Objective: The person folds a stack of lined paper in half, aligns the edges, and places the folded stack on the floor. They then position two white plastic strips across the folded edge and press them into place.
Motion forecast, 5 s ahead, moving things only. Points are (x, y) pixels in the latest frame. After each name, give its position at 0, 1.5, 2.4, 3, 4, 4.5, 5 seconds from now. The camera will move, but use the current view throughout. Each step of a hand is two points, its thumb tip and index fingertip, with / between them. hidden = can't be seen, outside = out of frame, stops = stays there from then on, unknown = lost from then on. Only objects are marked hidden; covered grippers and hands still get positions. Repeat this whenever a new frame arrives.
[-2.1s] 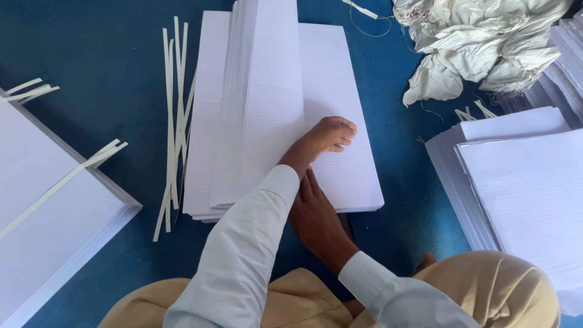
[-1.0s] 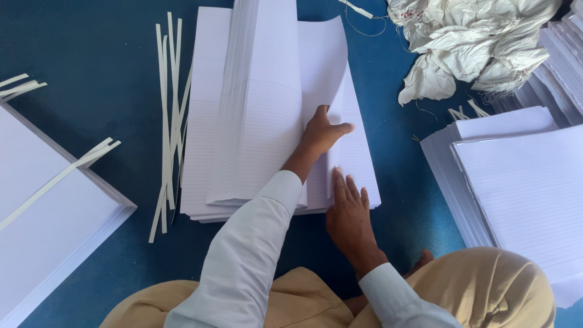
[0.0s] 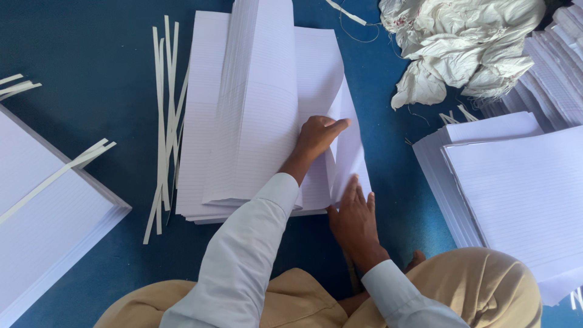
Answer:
sheaf of lined paper: (269, 108) (269, 105) (274, 119) (275, 107) (281, 113) (274, 114) (276, 118)
left hand: (348, 124)/(330, 139) (330, 130)/(341, 121) (280, 114)/(274, 102) (273, 144)/(262, 129) (275, 188)/(278, 193) (267, 198)/(262, 199) (184, 187)/(187, 188)
right hand: (328, 203)/(356, 176) (350, 199)/(367, 171) (347, 125)/(335, 138) (352, 168)/(353, 174) (356, 164)/(351, 171) (346, 174)/(348, 179) (346, 175)/(347, 181)

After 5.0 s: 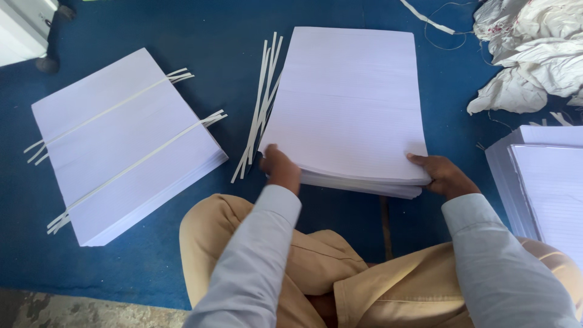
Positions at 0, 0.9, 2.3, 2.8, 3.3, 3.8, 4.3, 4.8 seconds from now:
sheaf of lined paper: (348, 98) (353, 95) (359, 87) (360, 85) (359, 86) (359, 86) (357, 87) (359, 61)
left hand: (274, 144)/(276, 149) (284, 136)/(275, 138) (303, 72)/(289, 78) (308, 64)/(293, 68) (310, 70)/(286, 63) (309, 54)/(289, 63) (308, 60)/(297, 62) (305, 28)/(296, 32)
right hand: (409, 153)/(414, 165) (412, 144)/(425, 155) (424, 79)/(422, 86) (413, 79)/(419, 76) (409, 62)/(416, 72) (406, 69)/(412, 74) (400, 68)/(411, 68) (410, 22)/(421, 21)

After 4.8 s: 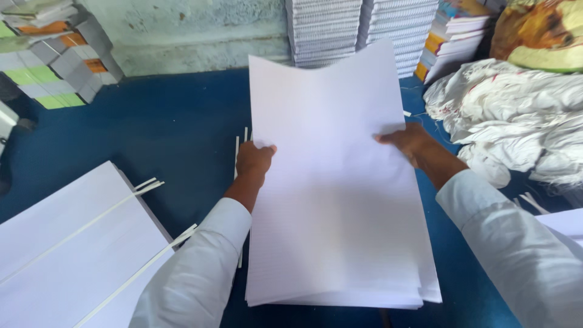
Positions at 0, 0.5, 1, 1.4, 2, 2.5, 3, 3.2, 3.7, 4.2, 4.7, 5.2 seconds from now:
sheaf of lined paper: (332, 173) (335, 121) (350, 145) (352, 143) (350, 139) (350, 140) (349, 138) (349, 138) (354, 137) (348, 141) (330, 155) (330, 155)
left hand: (275, 148)/(266, 149) (265, 108)/(254, 106) (281, 148)/(249, 131) (272, 141)/(251, 135) (269, 141)/(244, 126) (271, 132)/(237, 127) (266, 128)/(234, 117) (267, 130)/(249, 124) (270, 135)/(250, 131) (258, 127)/(239, 120) (268, 147)/(257, 139) (269, 139)/(257, 127)
right hand: (376, 138)/(385, 133) (397, 99)/(405, 86) (417, 131)/(428, 120) (426, 132)/(431, 122) (415, 136)/(429, 124) (433, 119)/(428, 113) (414, 133)/(428, 116) (418, 132)/(430, 122) (423, 127)/(434, 120) (423, 131)/(442, 123) (433, 138)/(430, 133) (446, 120)/(437, 116)

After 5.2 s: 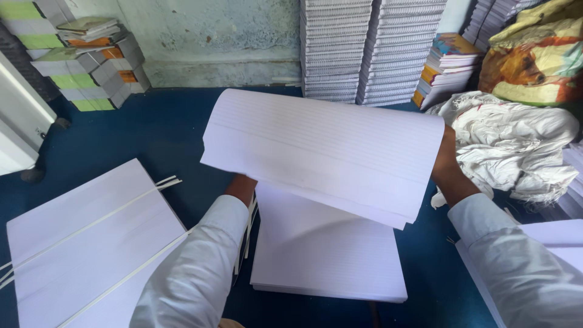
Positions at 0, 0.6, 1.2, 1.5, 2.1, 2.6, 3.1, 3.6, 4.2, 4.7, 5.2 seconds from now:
sheaf of lined paper: (326, 155) (330, 200) (327, 209) stops
left hand: (277, 139)/(268, 129) (272, 152)/(265, 147) (279, 180)/(268, 184) (279, 179)/(270, 183) (281, 178)/(269, 184) (281, 179)/(269, 186) (282, 179)/(270, 186) (281, 179)/(269, 186) (281, 180)/(273, 185) (282, 177)/(275, 176) (284, 179)/(275, 180)
right hand: (419, 131)/(413, 128) (393, 162)/(391, 166) (365, 187)/(375, 193) (358, 183)/(371, 190) (368, 180)/(375, 192) (369, 183)/(374, 192) (369, 183)/(374, 191) (370, 184)/(374, 191) (371, 184)/(374, 191) (366, 183)/(374, 186) (361, 182)/(371, 185)

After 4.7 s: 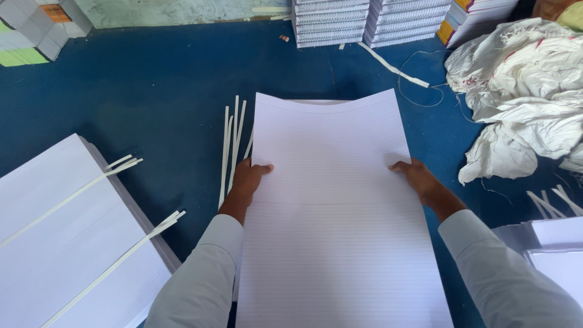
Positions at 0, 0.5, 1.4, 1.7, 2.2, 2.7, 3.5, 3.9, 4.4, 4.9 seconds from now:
sheaf of lined paper: (334, 204) (334, 203) (358, 175) (369, 131) (374, 131) (371, 130) (371, 129) (371, 126) (367, 126) (361, 123)
left hand: (271, 166)/(262, 162) (274, 170)/(263, 168) (269, 131)/(247, 121) (264, 117)/(246, 107) (285, 140)/(257, 124) (279, 136)/(264, 128) (278, 144)/(268, 137) (280, 148)/(272, 141) (277, 147)/(260, 135) (270, 146)/(256, 142)
right hand: (390, 165)/(399, 164) (383, 166)/(396, 164) (437, 113)/(442, 100) (480, 97)/(496, 69) (466, 131)/(495, 101) (459, 142)/(478, 118) (461, 140)/(480, 120) (455, 140)/(480, 121) (451, 141)/(464, 121) (441, 144)/(457, 136)

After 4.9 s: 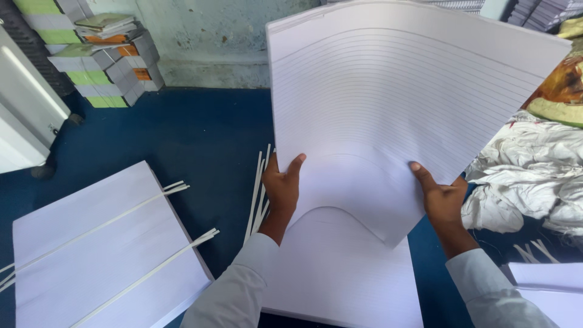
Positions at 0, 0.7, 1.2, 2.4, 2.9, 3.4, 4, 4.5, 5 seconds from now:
sheaf of lined paper: (363, 148) (366, 149) (365, 146) (361, 147) (358, 152) (348, 207) (338, 223) stops
left hand: (304, 156)/(295, 154) (312, 161)/(295, 153) (305, 152)/(295, 151) (306, 165)/(292, 156) (300, 156)/(290, 151) (299, 195)/(289, 191) (290, 209)/(279, 208) (285, 205)/(270, 208) (283, 206)/(271, 209)
right hand: (411, 164)/(425, 164) (410, 164)/(423, 156) (415, 159)/(433, 152) (404, 167)/(426, 164) (409, 150)/(425, 147) (385, 191)/(395, 191) (377, 207)/(389, 214) (383, 198)/(389, 210) (378, 203)/(386, 213)

